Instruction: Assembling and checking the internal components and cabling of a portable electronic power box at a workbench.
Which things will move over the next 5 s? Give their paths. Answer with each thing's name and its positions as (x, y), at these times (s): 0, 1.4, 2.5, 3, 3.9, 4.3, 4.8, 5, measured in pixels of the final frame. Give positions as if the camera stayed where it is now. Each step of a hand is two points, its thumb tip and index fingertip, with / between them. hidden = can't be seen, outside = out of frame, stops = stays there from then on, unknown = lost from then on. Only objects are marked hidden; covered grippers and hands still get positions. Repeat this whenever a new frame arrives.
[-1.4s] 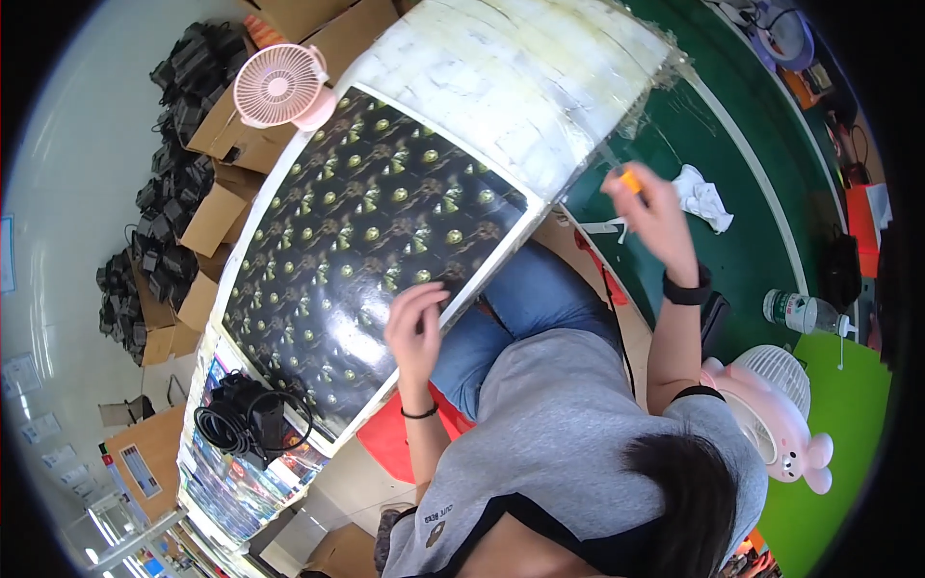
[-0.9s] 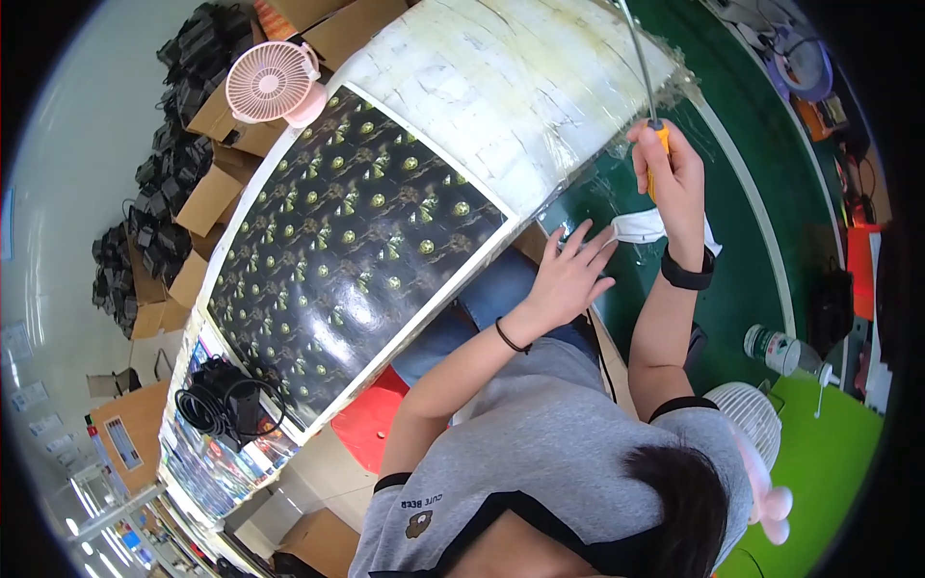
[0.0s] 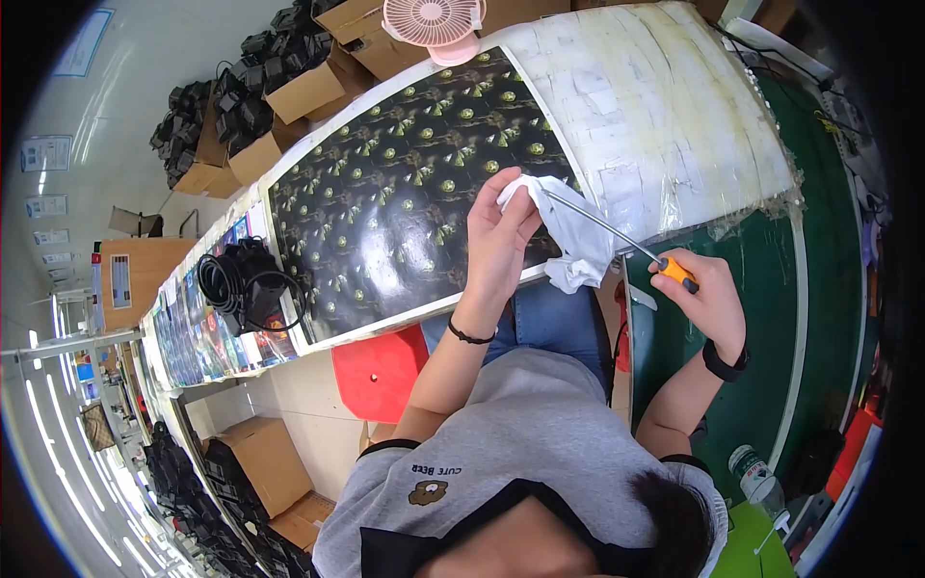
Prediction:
orange-handled screwdriver: (650, 257) (643, 266) (647, 282) (800, 324) (670, 215) (734, 227) (607, 129) (549, 93)
white cloth: (575, 236) (530, 218) (530, 232) (702, 305) (712, 343) stops
left hand: (518, 188)/(516, 169) (506, 216)/(496, 188) (501, 205)/(474, 191) (683, 319)/(693, 275) (507, 217)/(512, 204) (516, 221)/(522, 213) (506, 211)/(502, 183) (472, 191)/(460, 159)
right hand: (658, 278)/(662, 265) (646, 292)/(655, 262) (660, 304)/(650, 302) (784, 334)/(756, 302) (671, 216)/(647, 211) (733, 226)/(719, 220) (603, 135)/(591, 139) (533, 100)/(530, 105)

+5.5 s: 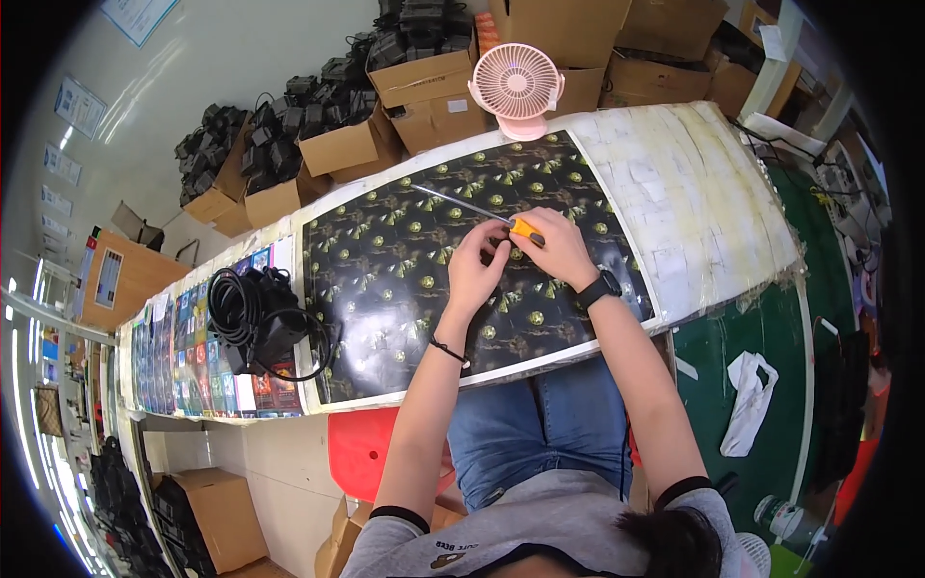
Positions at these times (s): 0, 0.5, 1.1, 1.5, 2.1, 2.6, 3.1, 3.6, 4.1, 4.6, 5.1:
orange-handled screwdriver: (503, 220) (543, 179) (552, 173) (620, 174) (823, 331) (819, 331) (827, 248) (640, 230) (608, 272) (713, 306) (732, 301)
black hinged power box: hidden (856, 367) (856, 367) (856, 367) (856, 367) (854, 333) (827, 273) (660, 243) (503, 215) (510, 216) (516, 216)
coiled black cable: hidden hidden hidden hidden hidden hidden hidden (765, 331) (735, 345) (741, 338) (744, 319)
red wire with white fuse holder: hidden hidden hidden hidden hidden hidden hidden (567, 196) (469, 270) stops
left hand: (506, 246)/(501, 224) (490, 232)/(494, 221) (479, 226)/(484, 219) (483, 233)/(489, 227) (494, 237)/(500, 232) (495, 244)/(502, 240) (508, 241)/(512, 237) (498, 230)/(501, 220) (437, 224)/(467, 212) (438, 224)/(476, 227) (452, 222)/(469, 241)
right hand: (518, 234)/(520, 218) (545, 196)/(551, 185) (545, 191)/(555, 186) (610, 174)/(610, 182) (813, 329)/(821, 334) (814, 339)/(820, 338) (813, 251)/(815, 250) (625, 249)/(632, 243) (606, 298)/(607, 287) (713, 325)/(721, 309) (740, 326)/(742, 312)

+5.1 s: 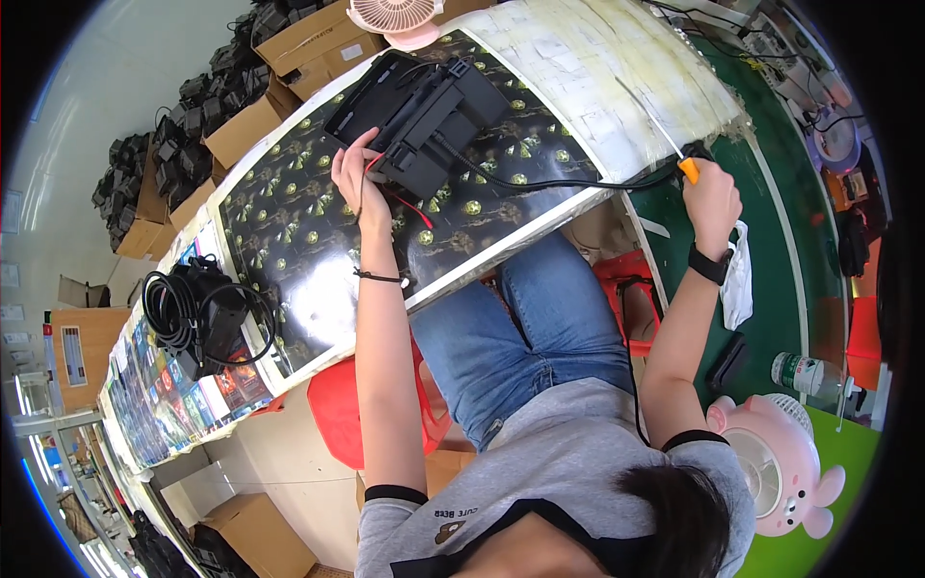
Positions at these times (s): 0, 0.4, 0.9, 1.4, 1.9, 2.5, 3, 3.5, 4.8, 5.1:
orange-handled screwdriver: (678, 152) (577, 72) (531, 89) (510, 98) (527, 104) (509, 141) (523, 136) stops
black hinged power box: (419, 123) (428, 136) (423, 143) (432, 136) (430, 140) (407, 189) (415, 180) (414, 183) stops
coiled black cable: (697, 163) (585, 47) (515, 79) stops
red wire with white fuse holder: (390, 188) hidden hidden hidden (398, 268) (439, 317) (447, 307) (458, 273) (470, 253) (452, 265)
left hand: (350, 145)/(376, 161) (330, 152)/(367, 156) (336, 158)/(373, 183) (374, 182)/(398, 210) (398, 277)/(363, 237) (419, 324)/(412, 297) (424, 314)/(409, 294) (436, 265)/(432, 238) (499, 282)/(451, 241) (495, 288)/(432, 251)
right hand: (695, 175)/(692, 160) (590, 92)/(584, 76) (508, 102)/(496, 99) (504, 126)/(490, 79) (515, 146)/(502, 84) (496, 184)/(483, 126) (507, 184)/(498, 124) (504, 184)/(493, 125) stops

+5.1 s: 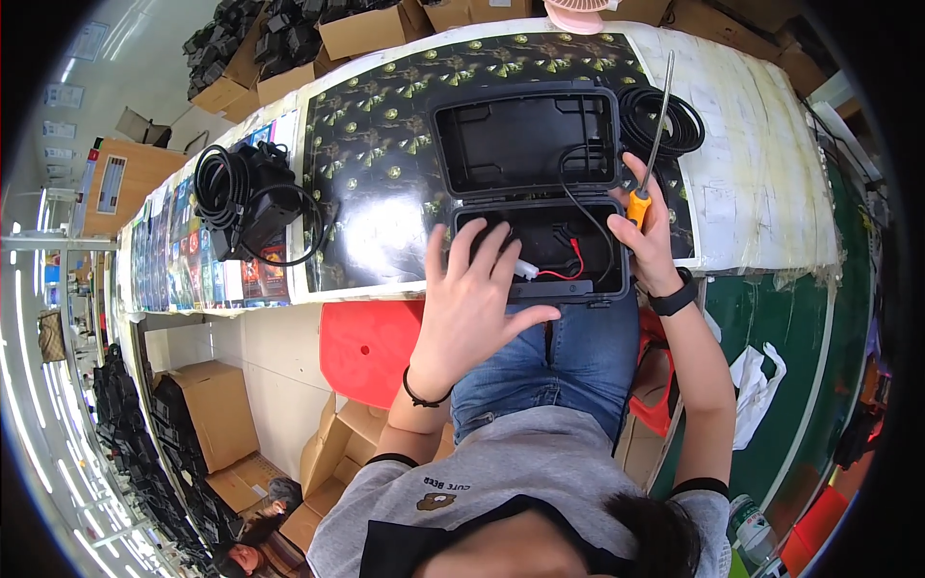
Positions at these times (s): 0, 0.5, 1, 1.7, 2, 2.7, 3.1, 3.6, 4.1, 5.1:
orange-handled screwdriver: (645, 182) (643, 181) (639, 174) (646, 183) (646, 192) (655, 187) (654, 192) (660, 189) (665, 173) (679, 177)
black hinged power box: (536, 198) (533, 199) (532, 200) (536, 205) (532, 206) (533, 204) (531, 206) (532, 194) (546, 182) (537, 206)
red wire with white fuse holder: (523, 269) (505, 237) (505, 237) (505, 237) (505, 237) (505, 236) (493, 251) (495, 230) (510, 200) (493, 225)
left hand: (552, 311)/(511, 246) (598, 334)/(609, 266) (576, 284)/(601, 257) (579, 289)/(591, 282) (572, 295)/(583, 286) (502, 294)/(484, 265) (508, 298)/(485, 271) (497, 273)/(481, 241) (492, 221)/(433, 194) (494, 260)/(400, 222)
right hand: (608, 218)/(620, 157) (608, 218)/(618, 168) (605, 218)/(621, 162) (608, 234)/(622, 154) (605, 241)/(621, 165) (602, 227)/(624, 178) (602, 225)/(623, 176) (605, 214)/(627, 177) (618, 199)/(637, 167) (673, 216)/(660, 145)

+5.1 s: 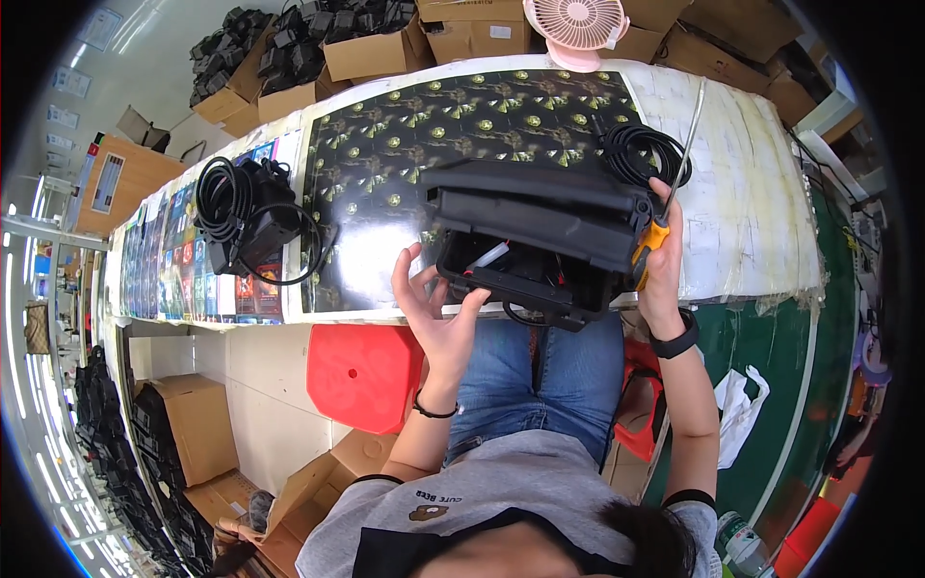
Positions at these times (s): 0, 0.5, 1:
left hand: (488, 289)/(400, 249) (492, 272)/(412, 230) (490, 266)/(451, 249)
right hand: (660, 249)/(650, 181) (593, 273)/(633, 198) (603, 240)/(631, 179)

